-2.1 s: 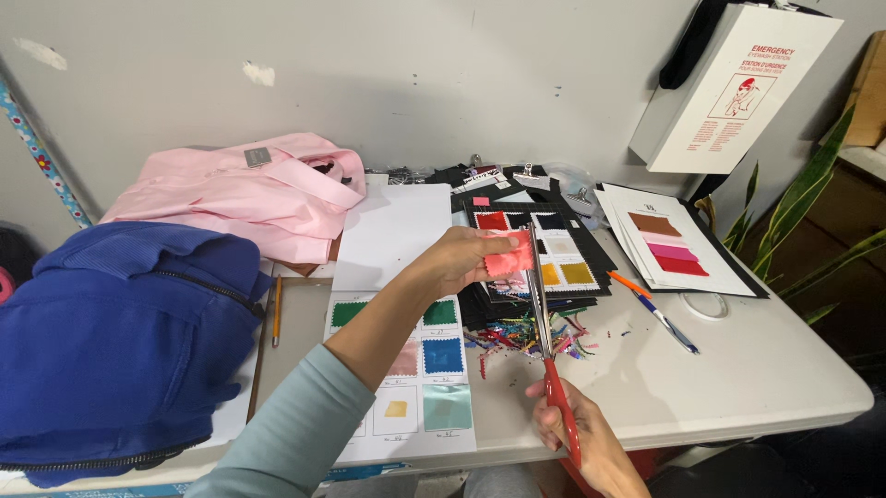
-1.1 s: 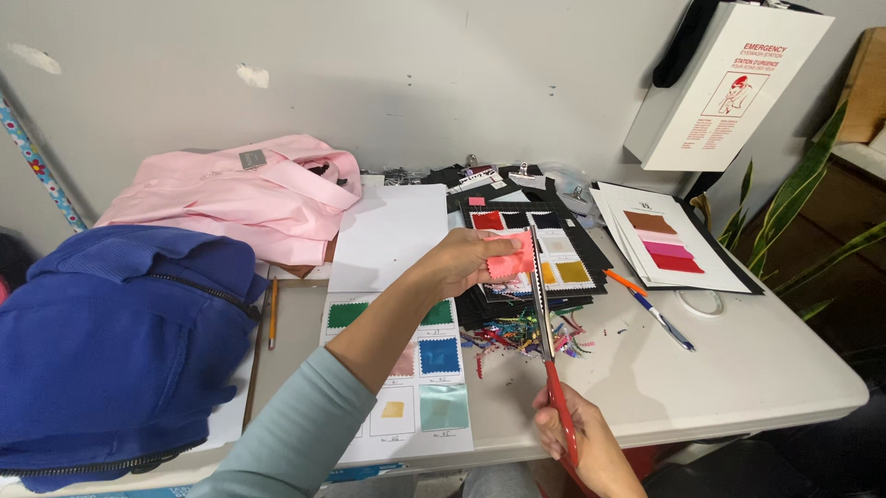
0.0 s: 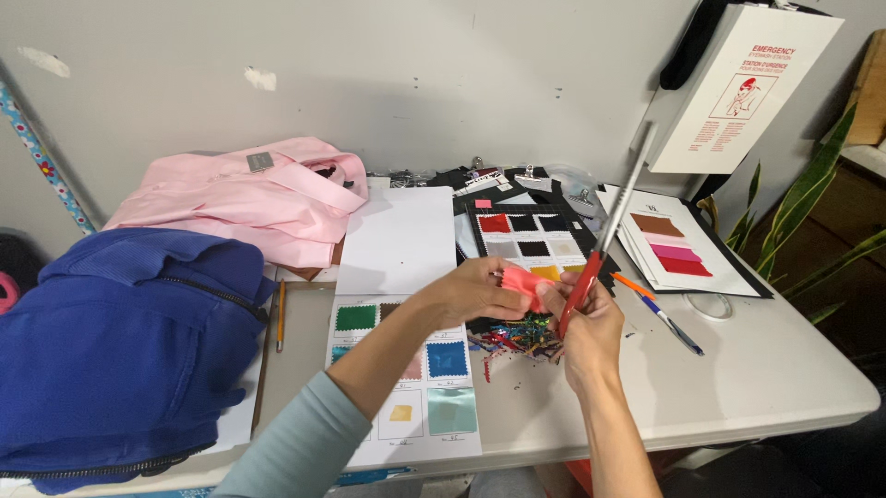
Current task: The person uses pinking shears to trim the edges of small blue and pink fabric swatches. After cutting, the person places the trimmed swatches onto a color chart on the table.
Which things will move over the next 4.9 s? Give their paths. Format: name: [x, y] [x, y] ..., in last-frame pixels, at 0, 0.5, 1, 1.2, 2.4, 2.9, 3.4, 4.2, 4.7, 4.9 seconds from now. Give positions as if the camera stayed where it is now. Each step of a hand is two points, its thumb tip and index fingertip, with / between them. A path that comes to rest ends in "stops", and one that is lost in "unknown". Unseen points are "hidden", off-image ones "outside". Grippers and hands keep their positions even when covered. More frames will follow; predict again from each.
red-handled pinking shears: [599, 250] [616, 259] [583, 303] [570, 319] [560, 344] [554, 344] stops
coral pink fabric swatch: [526, 286] [532, 271] [518, 233] [514, 231] [530, 234] [529, 239] [530, 238] [532, 241] stops
left hand: [530, 304]/[529, 277] [529, 274]/[527, 272] [513, 228]/[505, 244] [506, 222]/[495, 239] [524, 226]/[515, 238] [523, 230]/[509, 248] [524, 232]/[513, 246] [526, 235]/[515, 248] stops
right hand: [537, 289]/[558, 282] [549, 282]/[571, 280] [565, 353]/[545, 334] [560, 376]/[539, 350] [571, 409]/[531, 371] [558, 403]/[525, 383] [542, 396]/[531, 392] [537, 397]/[533, 399] stops

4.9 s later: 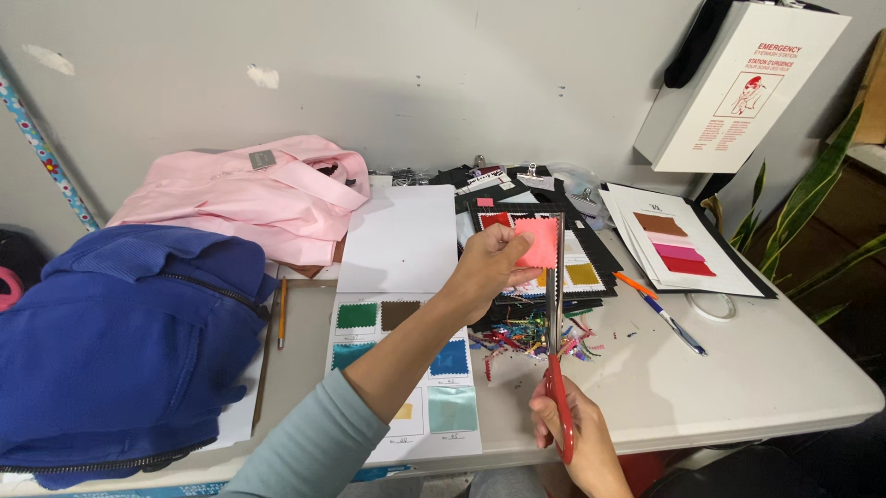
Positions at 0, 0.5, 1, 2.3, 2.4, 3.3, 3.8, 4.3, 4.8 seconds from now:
red-handled pinking shears: [554, 347] [561, 344] [592, 330] [628, 256] [626, 254] [559, 327] [592, 283] [547, 317] [546, 346]
coral pink fabric swatch: [536, 243] [530, 241] [517, 251] [525, 278] [525, 268] [516, 236] [478, 265] [472, 260] [505, 243]
left hand: [529, 237]/[519, 249] [525, 239]/[518, 246] [521, 259]/[513, 251] [529, 284]/[529, 278] [526, 271]/[528, 267] [518, 243]/[500, 246] [464, 253]/[475, 271] [434, 221]/[470, 256] [509, 248]/[511, 246]
right hand: [532, 396]/[532, 405] [556, 402]/[527, 373] [597, 392]/[557, 356] [545, 287]/[567, 278] [546, 292]/[568, 282] [561, 390]/[526, 354] [559, 322]/[584, 348] [545, 371]/[517, 351] [569, 420]/[519, 369]

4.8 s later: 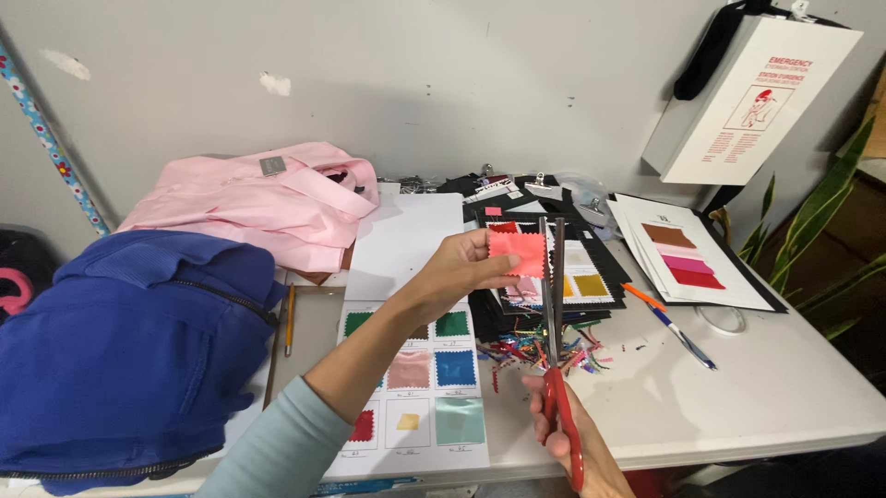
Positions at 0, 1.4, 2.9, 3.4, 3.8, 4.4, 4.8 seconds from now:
red-handled pinking shears: [554, 358] [568, 360] [534, 348] [541, 353] stops
coral pink fabric swatch: [515, 255] [542, 257] [521, 245] [526, 247] stops
left hand: [519, 261]/[521, 258] [543, 263]/[525, 267] [518, 268]/[526, 271] [523, 269]/[526, 284] stops
right hand: [578, 436]/[525, 381] [581, 430]/[529, 388] [534, 422]/[498, 385] [538, 420]/[515, 409] stops

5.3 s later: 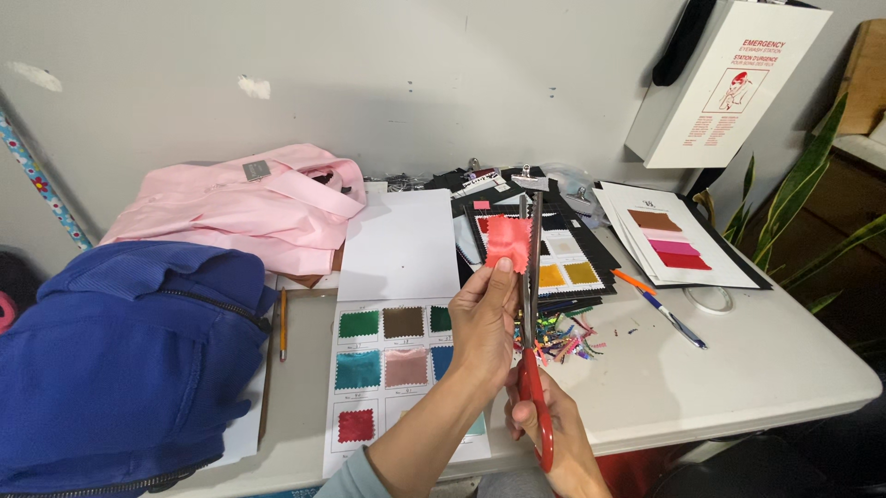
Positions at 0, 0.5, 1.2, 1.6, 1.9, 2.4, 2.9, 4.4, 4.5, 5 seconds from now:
red-handled pinking shears: [529, 342] [530, 342] [531, 344] [530, 343] [529, 345] [527, 345] [559, 298] [554, 282] stops
coral pink fabric swatch: [508, 243] [511, 244] [512, 245] [513, 245] [513, 245] [514, 245] [476, 257] [440, 342] [442, 344] [420, 366]
left hand: [508, 264]/[512, 277] [509, 265]/[517, 267] [511, 268]/[519, 264] [511, 266]/[519, 266] [511, 267]/[518, 273] [511, 265]/[510, 299] [465, 266]/[475, 264] [417, 319]/[434, 350] [414, 319]/[433, 351] [379, 337]/[401, 358]
right hand: [523, 406]/[504, 394] [511, 397]/[507, 396] [517, 401]/[501, 392] [509, 398]/[503, 396] [511, 400]/[502, 398] [510, 397]/[499, 394] [533, 343]/[547, 333] [480, 328]/[482, 316] [468, 339]/[466, 316] [441, 358]/[455, 366]

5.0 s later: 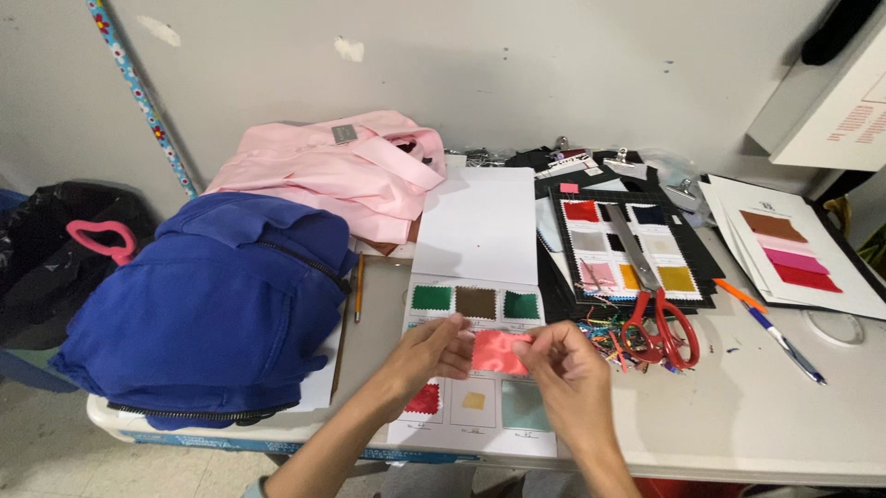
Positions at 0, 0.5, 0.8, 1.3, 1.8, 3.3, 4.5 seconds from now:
coral pink fabric swatch: [500, 351] [472, 397] stops
left hand: [458, 314]/[475, 338] [428, 406]/[436, 389] [427, 407]/[438, 387] [445, 429]/[461, 393] [450, 436]/[464, 397] [459, 442]/[460, 399] [436, 431]/[443, 412]
right hand: [520, 346]/[535, 357] [481, 399]/[476, 381] [476, 397]/[473, 380] [477, 398]/[475, 383] [476, 399]/[475, 373] [514, 389]/[515, 364] [482, 436]/[470, 414]

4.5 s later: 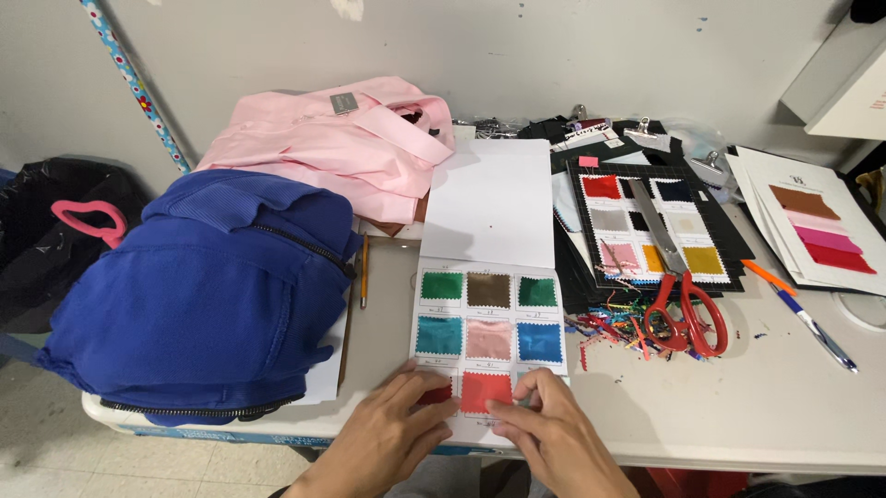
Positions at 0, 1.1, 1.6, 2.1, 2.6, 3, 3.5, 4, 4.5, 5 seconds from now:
coral pink fabric swatch: [486, 393] [477, 393] [477, 393] [476, 399] [476, 400] [488, 401] [503, 400] [543, 412] [549, 350] [550, 346]
left hand: [449, 425]/[456, 406] [447, 419]/[449, 379] [453, 419]/[452, 375] [450, 415]/[455, 381] [452, 420]/[465, 382] [453, 421]/[466, 378] [450, 423]/[466, 378] [450, 418]/[467, 376] [497, 407]/[481, 353] [538, 336]/[546, 344]
right hand: [497, 428]/[485, 406] [480, 410]/[479, 396] [474, 398]/[472, 365] [477, 388]/[470, 392] [490, 395]/[479, 398] [500, 393]/[495, 407] [531, 413]/[519, 418] [580, 412]/[555, 414] [556, 368]/[561, 346] [573, 351]/[591, 328]

